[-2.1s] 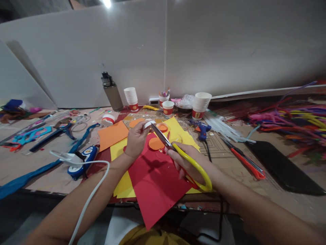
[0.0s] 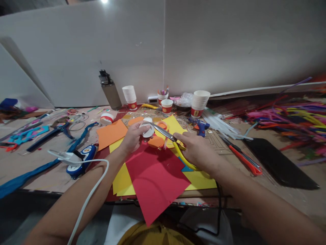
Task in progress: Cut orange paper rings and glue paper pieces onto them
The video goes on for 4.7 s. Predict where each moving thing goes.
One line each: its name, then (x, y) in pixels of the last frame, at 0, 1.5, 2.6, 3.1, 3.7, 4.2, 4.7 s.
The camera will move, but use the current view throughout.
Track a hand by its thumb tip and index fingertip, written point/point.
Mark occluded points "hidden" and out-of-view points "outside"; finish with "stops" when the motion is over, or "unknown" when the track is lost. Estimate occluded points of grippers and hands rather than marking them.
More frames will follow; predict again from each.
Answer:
right hand: (179, 145)/(173, 137) (180, 142)/(182, 141) (176, 145)/(173, 135) stops

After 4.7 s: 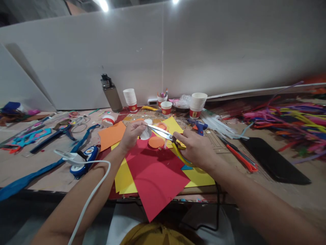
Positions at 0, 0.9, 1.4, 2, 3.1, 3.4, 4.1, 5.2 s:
yellow-handled scissors: (175, 142) (175, 143) (174, 142) (178, 133) (172, 135) stops
white paper cup base: (145, 133) (144, 134) (146, 133) (146, 127) (157, 135) (157, 136) (158, 136) (160, 132)
left hand: (147, 126)/(147, 130) (147, 127)/(148, 130) (149, 127)/(149, 128) (150, 125)/(149, 124) (160, 135)/(161, 135) (160, 136)/(160, 136) (163, 137)/(162, 137) (157, 128)/(156, 131)
right hand: (178, 143)/(174, 137) (182, 144)/(175, 138) (179, 144)/(173, 137) (180, 132)/(183, 129) (164, 133)/(162, 135) (164, 135)/(162, 137) (165, 133)/(164, 137) (160, 140)/(157, 125)

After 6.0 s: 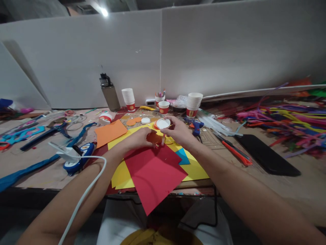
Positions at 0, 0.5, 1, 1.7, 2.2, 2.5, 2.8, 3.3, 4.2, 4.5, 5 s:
white paper cup base: (163, 124) (165, 123) (162, 124) (158, 128) (158, 126) (159, 126) (159, 127) (158, 127) (158, 129) stops
left hand: (155, 145)/(158, 135) (152, 129)/(154, 117) (156, 135)/(159, 119) (160, 131)/(160, 121) (158, 130)/(159, 116) (155, 130)/(161, 116) (157, 132)/(160, 116) (156, 131)/(160, 118) (153, 125)/(162, 127) (152, 125)/(163, 127) (156, 128)/(162, 130)
right hand: (161, 130)/(162, 119) (163, 130)/(163, 117) (161, 131)/(161, 117) (163, 136)/(151, 120) (156, 133)/(156, 119) (159, 133)/(158, 119) (158, 133)/(159, 120) (160, 133)/(156, 122) (163, 121)/(159, 128) (162, 124)/(159, 129) (158, 136)/(155, 123)

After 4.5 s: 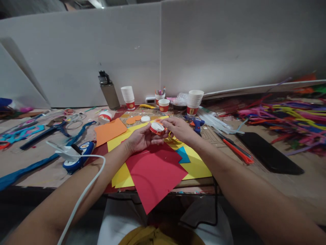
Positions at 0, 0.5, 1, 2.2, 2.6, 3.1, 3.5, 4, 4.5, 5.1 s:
white paper cup base: (157, 127) (159, 128) (162, 123) (162, 127) (162, 128) (162, 126) (160, 124) (159, 125) (157, 121) (149, 115)
red paper cup section with orange lining: (156, 131) (156, 131) (155, 122) (158, 127) (158, 128) (158, 126) (157, 125) (156, 125) (153, 122) (148, 119)
left hand: (151, 123)/(163, 126) (155, 126)/(162, 128) (159, 132)/(158, 114) (163, 137)/(163, 119) (163, 137)/(165, 118) (162, 136)/(163, 117) (161, 134)/(161, 116) (161, 134)/(160, 116) (156, 126)/(157, 114) (140, 113)/(152, 112)
right hand: (162, 122)/(159, 128) (158, 135)/(154, 121) (162, 117)/(164, 126) (158, 121)/(163, 133) (158, 120)/(163, 132) (162, 119)/(163, 132) (165, 122)/(164, 119) (164, 124)/(162, 118) (164, 123)/(163, 116) (165, 119)/(165, 115)

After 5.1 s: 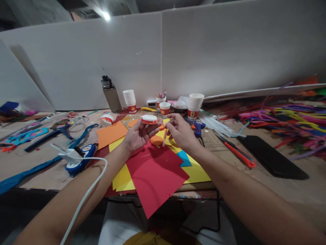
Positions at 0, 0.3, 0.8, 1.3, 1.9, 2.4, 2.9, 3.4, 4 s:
white paper cup base: (150, 118) (150, 118) (150, 119) (152, 120) (157, 126) (159, 128) stops
red paper cup section with orange lining: (149, 122) (149, 122) (150, 123) (152, 124) (154, 130) (156, 131) stops
left hand: (141, 117)/(153, 115) (141, 116)/(153, 115) (141, 116)/(153, 116) (145, 118)/(157, 118) (150, 122)/(160, 124) (152, 123)/(161, 125) (154, 125)/(163, 130) stops
right hand: (166, 123)/(166, 118) (166, 123)/(165, 118) (165, 124)/(164, 119) (166, 123)/(164, 118) (159, 129)/(156, 118) (160, 131)/(154, 118) (161, 134)/(154, 126) stops

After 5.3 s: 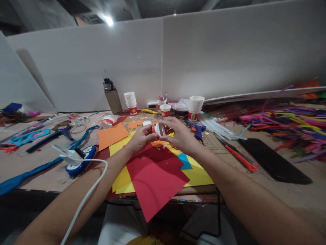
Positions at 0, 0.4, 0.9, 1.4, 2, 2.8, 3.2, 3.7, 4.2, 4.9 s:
red paper cup section with orange lining: (155, 130) (158, 134) (157, 134) (156, 135) (157, 136) (158, 137) (158, 137) (158, 138) (157, 134) (156, 129)
left hand: (158, 134)/(161, 125) (153, 127)/(163, 128) (151, 126)/(162, 129) (152, 127)/(162, 130) (154, 129)/(164, 133) (156, 130)/(164, 133) (156, 129)/(165, 135) (156, 130)/(165, 136) (158, 132)/(163, 129) (159, 136)/(158, 120)
right hand: (160, 136)/(155, 125) (164, 125)/(159, 130) (164, 127)/(159, 129) (160, 134)/(155, 129) (161, 136)/(155, 130) (162, 137)/(157, 136) (162, 136)/(158, 136) (162, 137)/(157, 137) (163, 137)/(154, 129) (159, 136)/(157, 121)

